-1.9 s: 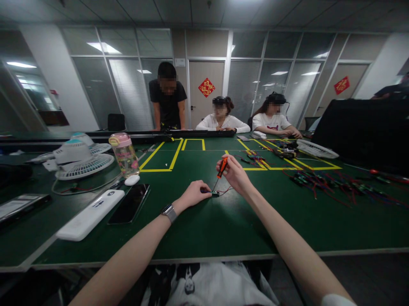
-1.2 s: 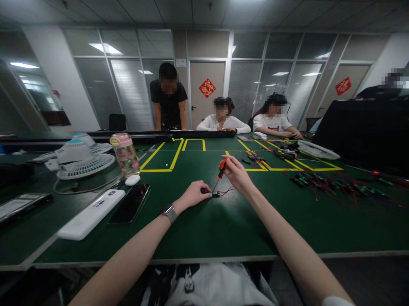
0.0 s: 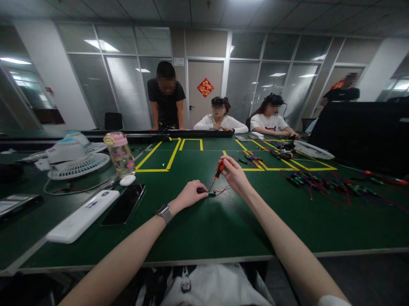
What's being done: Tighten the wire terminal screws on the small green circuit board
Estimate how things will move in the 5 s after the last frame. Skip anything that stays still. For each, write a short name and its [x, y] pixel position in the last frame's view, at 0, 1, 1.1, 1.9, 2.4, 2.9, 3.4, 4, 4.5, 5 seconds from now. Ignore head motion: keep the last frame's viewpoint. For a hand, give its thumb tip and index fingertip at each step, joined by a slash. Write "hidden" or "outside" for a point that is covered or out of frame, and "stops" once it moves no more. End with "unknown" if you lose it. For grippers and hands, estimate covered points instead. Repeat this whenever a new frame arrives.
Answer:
orange and black screwdriver: [218, 173] [217, 164] [216, 161] [213, 152] stops
left hand: [209, 194]/[208, 194] [208, 185]/[207, 184] [208, 182]/[207, 182] [207, 175]/[206, 175] [206, 174]/[206, 175] [205, 174]/[206, 174] stops
right hand: [224, 161]/[222, 159] [223, 155]/[221, 152] [222, 153]/[220, 150] [217, 143]/[216, 143] stops

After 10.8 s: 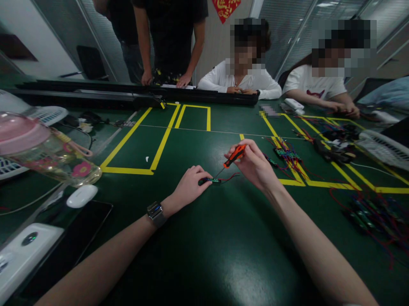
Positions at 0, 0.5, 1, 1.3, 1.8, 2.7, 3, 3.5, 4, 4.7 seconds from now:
orange and black screwdriver: [229, 161] [231, 161] [232, 162] [231, 160] [231, 160] [233, 162] [233, 161] [232, 161] [227, 185] [192, 265]
right hand: [245, 147]/[241, 145] [246, 147]/[242, 145] [247, 148]/[242, 147] [246, 147]/[241, 146] [247, 146]/[242, 145] [248, 146]/[242, 144] [248, 146]/[243, 148] [247, 145]/[242, 147] [233, 155]/[228, 157] [185, 235]/[195, 218]

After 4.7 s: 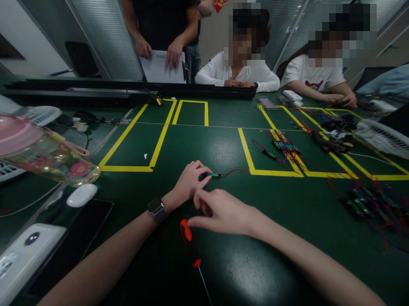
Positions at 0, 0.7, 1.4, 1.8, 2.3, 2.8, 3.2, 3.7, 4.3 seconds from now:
orange and black screwdriver: [194, 257] [217, 173] [232, 151] [230, 151] [221, 160] [226, 157] stops
right hand: [186, 229]/[196, 212] [214, 172]/[215, 155] [234, 145]/[242, 136] [231, 150]/[237, 135] [229, 153]/[221, 147] [237, 146]/[230, 144] [238, 146]/[233, 146] [239, 144]/[234, 144] [239, 144]/[235, 138]

